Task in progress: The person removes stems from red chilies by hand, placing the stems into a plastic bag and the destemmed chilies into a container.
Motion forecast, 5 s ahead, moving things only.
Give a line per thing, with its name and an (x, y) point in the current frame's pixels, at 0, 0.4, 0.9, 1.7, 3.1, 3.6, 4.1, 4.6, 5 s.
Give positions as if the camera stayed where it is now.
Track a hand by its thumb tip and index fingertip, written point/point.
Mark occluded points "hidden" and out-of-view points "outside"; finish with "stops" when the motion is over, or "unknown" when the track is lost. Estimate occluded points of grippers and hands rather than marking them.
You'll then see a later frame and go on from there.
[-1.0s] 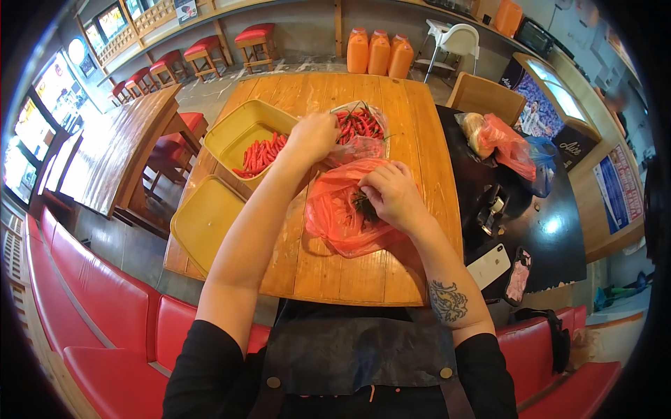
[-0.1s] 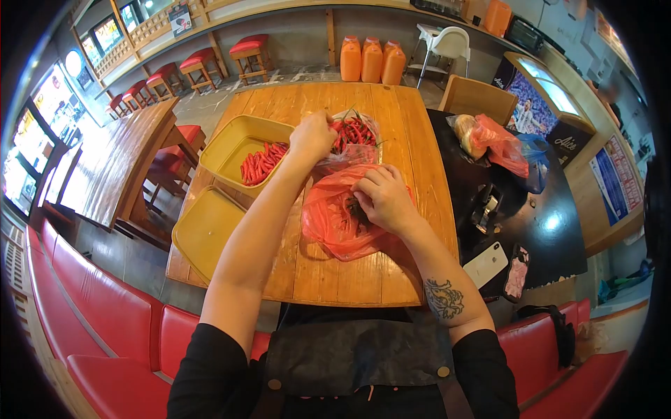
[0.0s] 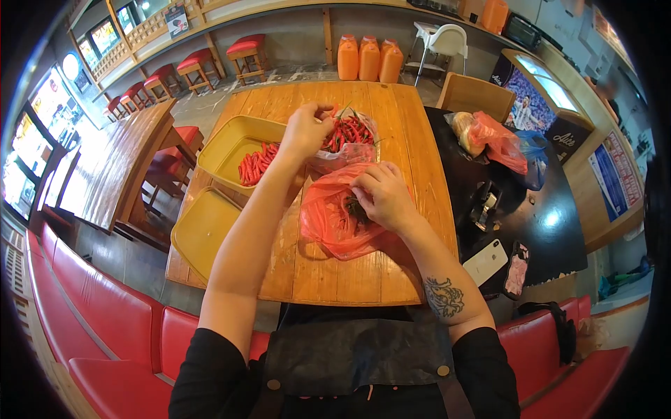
red chili pepper: (324, 114) (328, 165) (343, 186) (342, 184) (344, 191) (343, 187) hidden hidden hidden
left hand: (329, 122)/(327, 114) (335, 176)/(328, 162) (344, 192)/(340, 178) (347, 189)/(343, 179) (344, 194)/(344, 187) (342, 192)/(342, 184) (337, 195)/(340, 187) (266, 142)/(269, 129) (337, 141)/(336, 130)

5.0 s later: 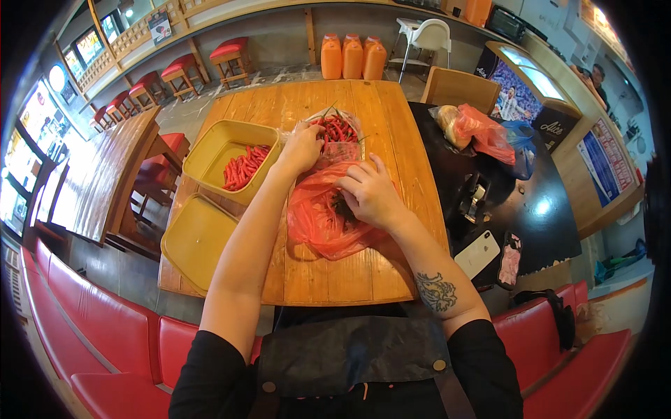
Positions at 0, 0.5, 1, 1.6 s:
left hand: (320, 141)/(320, 130) (495, 287)/(510, 267) (363, 154)/(358, 142) (315, 123)/(309, 121)
right hand: (345, 190)/(340, 185) (320, 192)/(318, 191) (349, 178)/(349, 174) (345, 183)/(347, 179)

